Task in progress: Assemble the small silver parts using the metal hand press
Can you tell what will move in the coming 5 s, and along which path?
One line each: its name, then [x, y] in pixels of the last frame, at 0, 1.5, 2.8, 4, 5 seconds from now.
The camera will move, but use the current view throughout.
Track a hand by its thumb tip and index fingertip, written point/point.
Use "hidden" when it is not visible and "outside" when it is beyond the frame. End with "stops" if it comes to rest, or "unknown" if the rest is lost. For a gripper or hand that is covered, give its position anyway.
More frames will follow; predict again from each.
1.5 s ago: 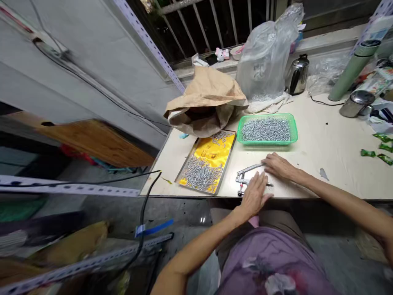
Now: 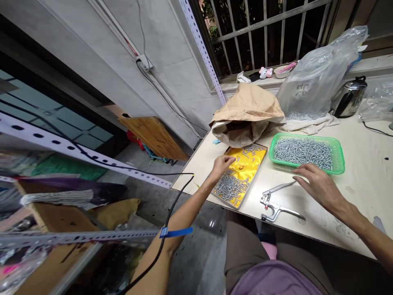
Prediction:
small silver part: [235, 159] [265, 208] [263, 206] hidden hidden
left hand: [233, 159]/[233, 164] [268, 209]/[263, 212] [265, 209]/[261, 212] [294, 212]/[292, 203] [297, 215]/[306, 212]
right hand: [295, 174]/[291, 173] [287, 210]/[282, 211] [291, 213]/[292, 202] [296, 214]/[296, 204] [270, 199]/[271, 205]

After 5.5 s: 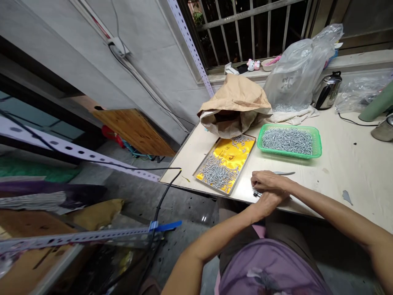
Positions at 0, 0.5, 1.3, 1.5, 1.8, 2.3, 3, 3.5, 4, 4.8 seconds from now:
small silver part: hidden hidden [257, 185] [258, 186] [257, 188] [256, 192] [256, 195] [257, 194] hidden hidden
left hand: [281, 196]/[290, 194] [228, 160]/[229, 162] [257, 185]/[256, 187] [259, 186]/[255, 190] [259, 189]/[255, 193] [259, 195]/[254, 197] [259, 198]/[256, 200] [259, 198]/[256, 200] [279, 198]/[284, 184] [279, 194]/[278, 187]
right hand: [255, 186]/[255, 189] [289, 139]/[288, 133] [279, 194]/[277, 194] [279, 193]/[277, 194] [278, 192]/[277, 194] [280, 193]/[278, 196] [280, 172]/[279, 175] [281, 199]/[281, 181] [282, 202]/[281, 185] [284, 193]/[280, 186]

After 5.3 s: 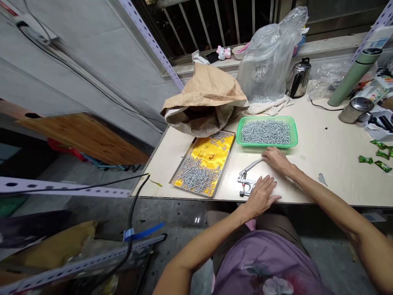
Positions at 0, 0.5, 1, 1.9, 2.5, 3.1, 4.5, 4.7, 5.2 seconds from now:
metal hand press: [247, 183] [247, 182] [248, 183] [249, 183] [249, 183] [249, 184] [253, 181] [255, 181] [246, 182]
left hand: [280, 198]/[278, 184] [280, 200]/[278, 182] [210, 167]/[212, 170] [207, 170]/[208, 171] [244, 184]/[240, 190] [247, 190]/[238, 194] [257, 188]/[261, 171] [258, 189]/[260, 171] [260, 186]/[259, 182]
right hand: [262, 159]/[260, 159] [235, 186]/[233, 185] [266, 138]/[262, 135] [266, 183]/[262, 186] [262, 185]/[260, 186] [265, 185]/[259, 187] [265, 190]/[262, 174] [268, 189]/[266, 176] [267, 181]/[267, 186]

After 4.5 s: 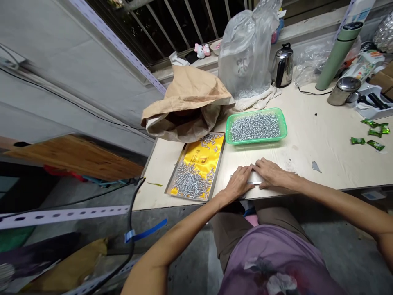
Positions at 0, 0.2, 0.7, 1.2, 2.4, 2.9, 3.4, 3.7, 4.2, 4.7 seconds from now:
metal hand press: [249, 178] [250, 178] [241, 180] [239, 185] [241, 179] [241, 179] [245, 178] [246, 179] [246, 181] [246, 184]
small silver part: hidden hidden hidden hidden hidden hidden [236, 181] [240, 184] [240, 187] [242, 190]
left hand: [254, 184]/[255, 166] [254, 185]/[254, 167] [256, 182]/[254, 178] [274, 201]/[271, 185] [207, 170]/[209, 173] [205, 172]/[208, 173] [237, 183]/[234, 185] [245, 184]/[238, 188] [244, 188]/[240, 191] [247, 191]/[242, 195]
right hand: [261, 185]/[256, 170] [264, 184]/[260, 171] [262, 176]/[263, 181] [260, 162]/[260, 162] [251, 142]/[246, 137] [255, 172]/[252, 173] [262, 176]/[261, 180] [264, 176]/[262, 179] [264, 176]/[262, 179] [259, 183]/[256, 173]

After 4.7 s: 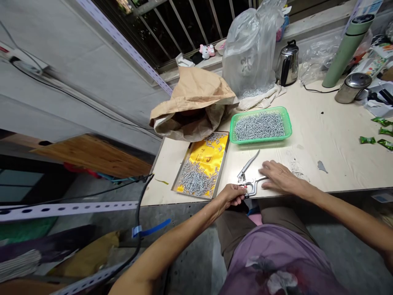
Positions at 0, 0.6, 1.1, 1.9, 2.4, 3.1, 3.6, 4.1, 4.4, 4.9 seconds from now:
metal hand press: [250, 183] [250, 182] [255, 176] [251, 176] [246, 179] [240, 183] [242, 183] stops
left hand: [251, 190]/[246, 194] [251, 189]/[244, 195] [261, 181]/[260, 164] [261, 175]/[261, 172] [280, 194]/[277, 180] [274, 187]/[273, 176] [213, 166]/[213, 171] [206, 153]/[207, 155] [210, 172]/[213, 174] [232, 181]/[231, 182]
right hand: [263, 182]/[259, 172] [263, 180]/[258, 165] [264, 181]/[261, 168] [265, 173]/[266, 172] [265, 157]/[266, 158] [226, 174]/[227, 177] [257, 134]/[253, 128] [260, 146]/[256, 142] [261, 151]/[257, 148] [257, 181]/[257, 182]

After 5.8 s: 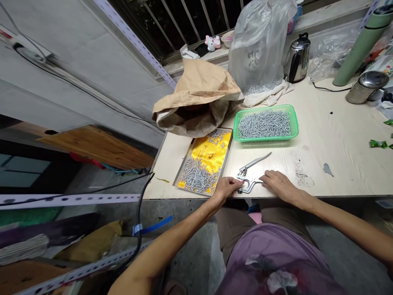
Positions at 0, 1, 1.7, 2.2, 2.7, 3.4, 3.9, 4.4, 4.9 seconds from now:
metal hand press: [249, 181] [249, 182] [248, 183] [258, 177] [249, 178] [245, 182] stops
left hand: [245, 182]/[240, 185] [246, 188]/[237, 194] [244, 182]/[242, 182] [261, 185]/[262, 169] [264, 181]/[262, 178] [273, 194]/[273, 178] [275, 197]/[274, 184] [233, 176]/[236, 177] [212, 169]/[212, 172]
right hand: [264, 183]/[261, 182] [262, 187]/[255, 161] [265, 182]/[263, 175] [270, 184]/[268, 171] [267, 180]/[269, 177] [269, 170]/[267, 165] [240, 186]/[242, 189] [241, 138]/[238, 140] [254, 169]/[253, 168]

